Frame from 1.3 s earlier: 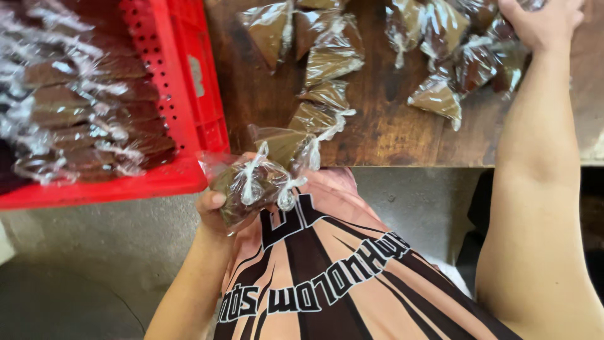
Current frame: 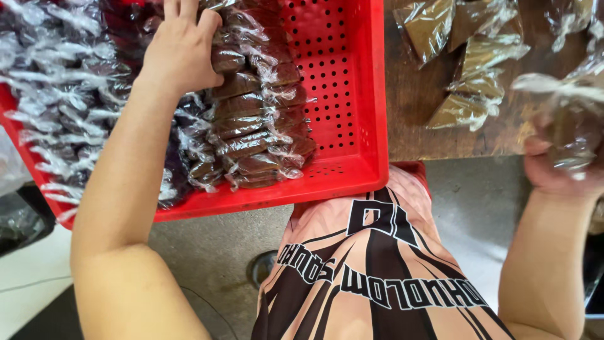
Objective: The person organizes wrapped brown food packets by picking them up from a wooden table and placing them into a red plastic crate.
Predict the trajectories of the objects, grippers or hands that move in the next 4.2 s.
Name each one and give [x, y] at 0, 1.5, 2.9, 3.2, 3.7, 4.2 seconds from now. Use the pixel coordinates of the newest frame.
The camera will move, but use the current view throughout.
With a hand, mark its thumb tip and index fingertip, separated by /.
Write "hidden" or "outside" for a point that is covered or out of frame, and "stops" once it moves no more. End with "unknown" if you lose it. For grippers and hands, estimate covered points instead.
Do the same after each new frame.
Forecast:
bunch of wrapped brown packets: hidden [374, 129] [309, 102] hidden hidden hidden
wrapped brown packet: hidden hidden hidden hidden [392, 161] [468, 128]
left hand: [220, 78]/[216, 22] [350, 87]/[330, 66] [260, 20]/outside [321, 32]/outside [309, 51]/[302, 15] [308, 99]/[307, 67]

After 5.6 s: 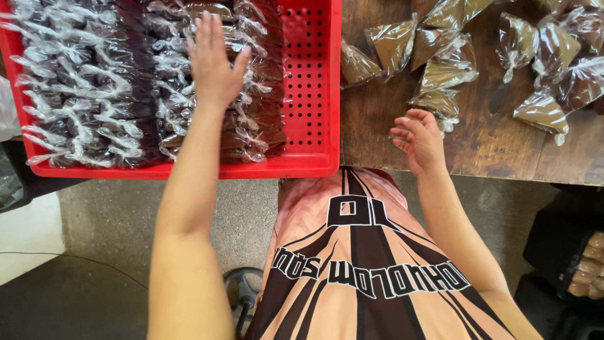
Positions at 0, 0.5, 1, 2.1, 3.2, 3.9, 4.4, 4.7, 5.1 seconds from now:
wrapped brown packet: [358, 65] [358, 65] [358, 65] [328, 65] [191, 151] [187, 140] [164, 151] [165, 147] [201, 159]
wrapped brown packet: [438, 115] [438, 115] [438, 115] [438, 115] [427, 133] [450, 127] stops
left hand: [248, 53]/[213, 17] [236, 74]/[215, 41] [349, 64]/[354, 38] [318, 49]/[310, 36] [194, 159]/[177, 135] [197, 156]/[179, 141] [144, 131]/[142, 128] [175, 134]/[150, 127] [195, 152]/[202, 146]
right hand: [408, 120]/[413, 113] [402, 126]/[402, 121] [403, 141]/[408, 133] [416, 146]/[426, 115] [419, 136]/[430, 119] [438, 125]/[456, 116] stops

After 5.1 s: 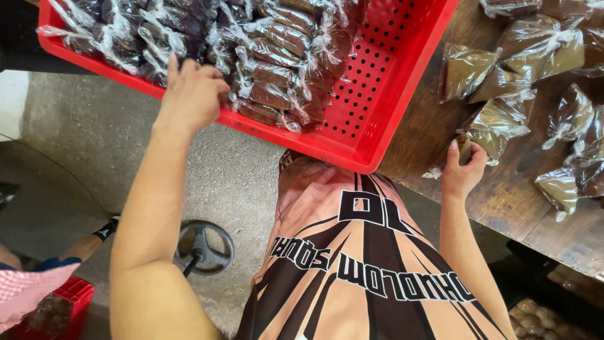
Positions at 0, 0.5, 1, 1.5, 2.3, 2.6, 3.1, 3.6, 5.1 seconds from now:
wrapped brown packet: [223, 94] [222, 94] [228, 97] [239, 94] [239, 94] [239, 94] hidden hidden hidden
wrapped brown packet: [462, 149] [462, 148] [460, 151] [455, 146] [316, 71] [167, 14] [243, 79] [245, 89] [249, 90]
wrapped brown packet: [489, 142] [489, 142] [489, 142] [489, 142] [489, 142] [486, 136] [485, 142] [509, 140] [249, 69]
left hand: [214, 86]/[224, 83] [218, 97]/[209, 79] [225, 106]/[227, 89] [244, 93]/[236, 65] [330, 85]/[326, 57] [160, 33]/[150, 5] [233, 81]/[243, 70] [239, 91]/[250, 81] [240, 72]/[248, 61]
right hand: [454, 143]/[468, 144] [453, 143]/[467, 145] [454, 143]/[467, 145] [479, 138]/[470, 136] [466, 146]/[482, 138] [486, 145]/[509, 138] [473, 143]/[506, 142] [521, 140]/[524, 148] [324, 76]/[342, 66]

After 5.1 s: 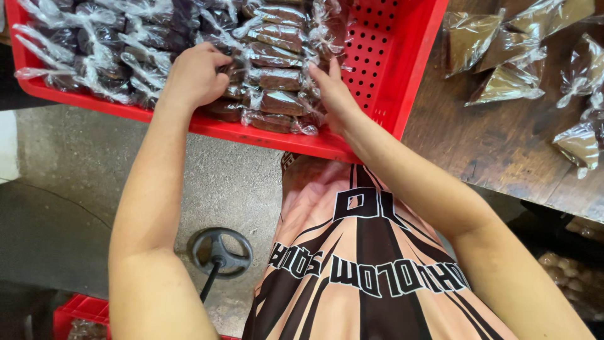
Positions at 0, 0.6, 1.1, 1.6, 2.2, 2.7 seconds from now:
wrapped brown packet: [231, 70] [226, 85] [217, 64] stops
wrapped brown packet: [508, 83] [508, 83] [508, 83] [508, 83] [508, 83] [541, 69]
left hand: [222, 74]/[228, 60] [229, 112]/[209, 50] [238, 88]/[222, 57] [239, 72]/[226, 51] [281, 116]/[277, 101] [375, 98]/[381, 76]
right hand: [312, 68]/[330, 53] [307, 75]/[327, 55] [307, 76]/[328, 56] [303, 82]/[327, 58] [289, 111]/[336, 60] [499, 78]/[505, 58]

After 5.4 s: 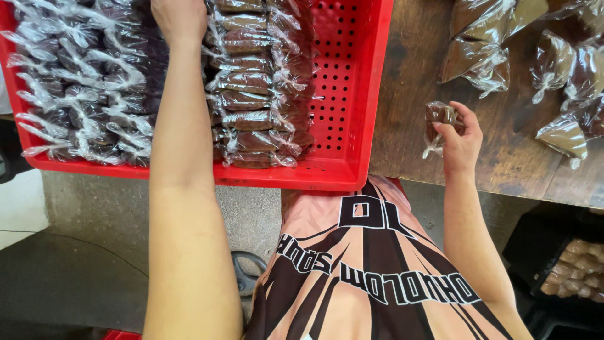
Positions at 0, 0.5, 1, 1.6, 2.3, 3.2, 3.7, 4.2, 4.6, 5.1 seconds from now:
wrapped brown packet: [441, 123] [457, 111] [359, 92] outside outside hidden hidden hidden hidden hidden
wrapped dark brown packet: [467, 59] [467, 59] [467, 59] [467, 59] [467, 59] [491, 91] [369, 88] [344, 102] [346, 139] hidden
wrapped brown packet: [478, 19] [478, 19] [478, 19] [478, 19] [478, 19] [478, 19] [474, 57] [439, 90] [358, 119] hidden
right hand: [438, 125]/[451, 103] [456, 116]/[470, 99] [395, 125]/[388, 102] [425, 125]/[423, 119] [424, 133]/[422, 126] [480, 107]/[492, 94] [477, 72]/[480, 41] [435, 110]/[447, 79] [365, 136]/[367, 103] [387, 131]/[389, 107]

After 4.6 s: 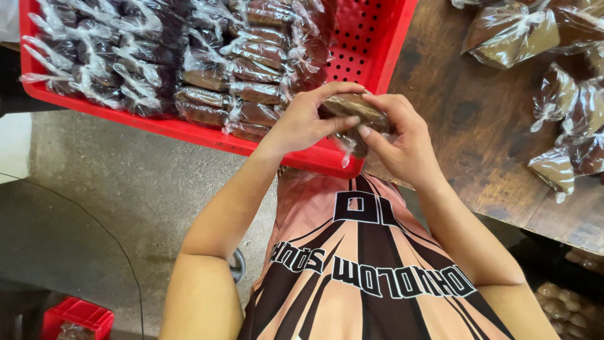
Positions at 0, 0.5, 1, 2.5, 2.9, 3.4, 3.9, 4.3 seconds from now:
wrapped dark brown packet: hidden hidden hidden hidden [467, 71] [440, 104] [406, 118] [380, 121]
wrapped brown packet: [500, 40] [500, 40] [500, 40] [500, 40] [500, 40] [461, 110] [443, 110] [402, 115]
right hand: [362, 129]/[369, 96] [384, 131]/[389, 108] [379, 135]/[385, 114] unknown

